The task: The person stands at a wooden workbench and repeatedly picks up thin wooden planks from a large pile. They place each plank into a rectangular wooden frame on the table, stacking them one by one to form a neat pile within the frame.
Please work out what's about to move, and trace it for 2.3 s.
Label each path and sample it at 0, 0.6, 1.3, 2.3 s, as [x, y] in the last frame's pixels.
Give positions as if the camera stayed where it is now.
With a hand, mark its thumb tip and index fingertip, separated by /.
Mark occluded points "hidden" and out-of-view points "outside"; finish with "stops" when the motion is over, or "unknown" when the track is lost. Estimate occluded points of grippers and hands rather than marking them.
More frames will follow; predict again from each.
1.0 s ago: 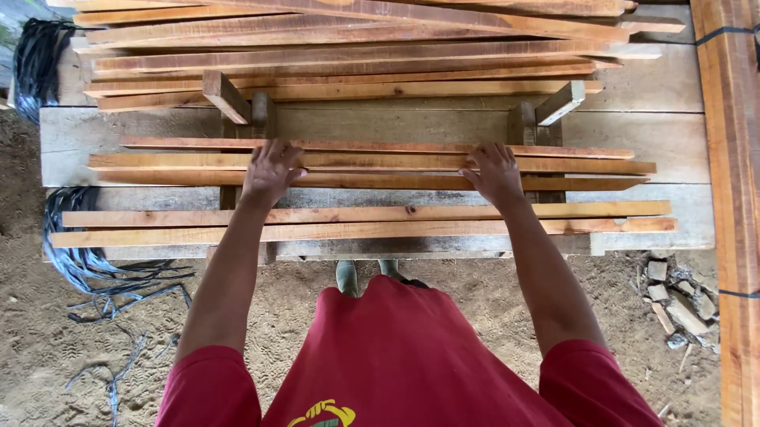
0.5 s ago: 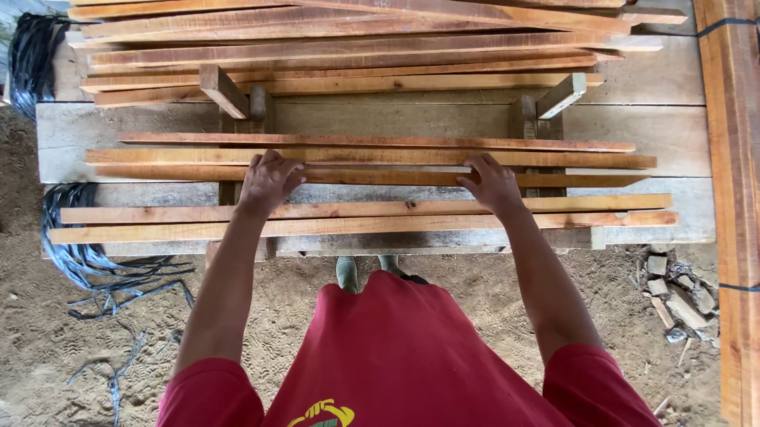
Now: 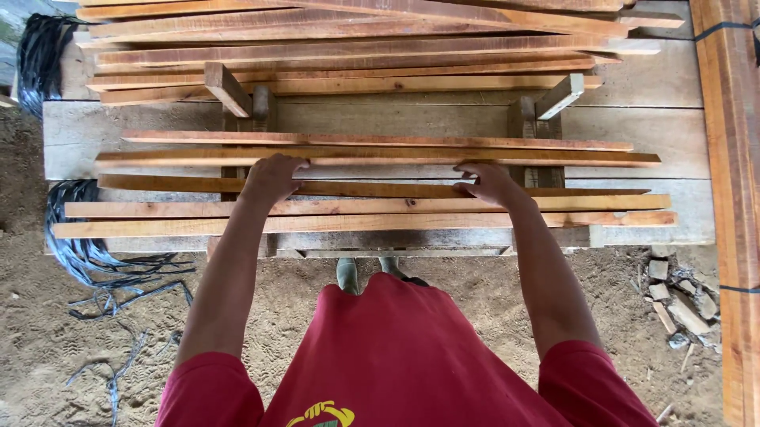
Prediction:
golden brown wooden plank: [378, 155] [375, 147] [372, 145] [365, 170]
left hand: [300, 185]/[303, 168] [309, 196]/[302, 201] [314, 159]/[303, 138] [323, 174]/[307, 164]
right hand: [459, 186]/[457, 170] [455, 193]/[459, 199] [460, 165]/[466, 144] [451, 177]/[462, 164]

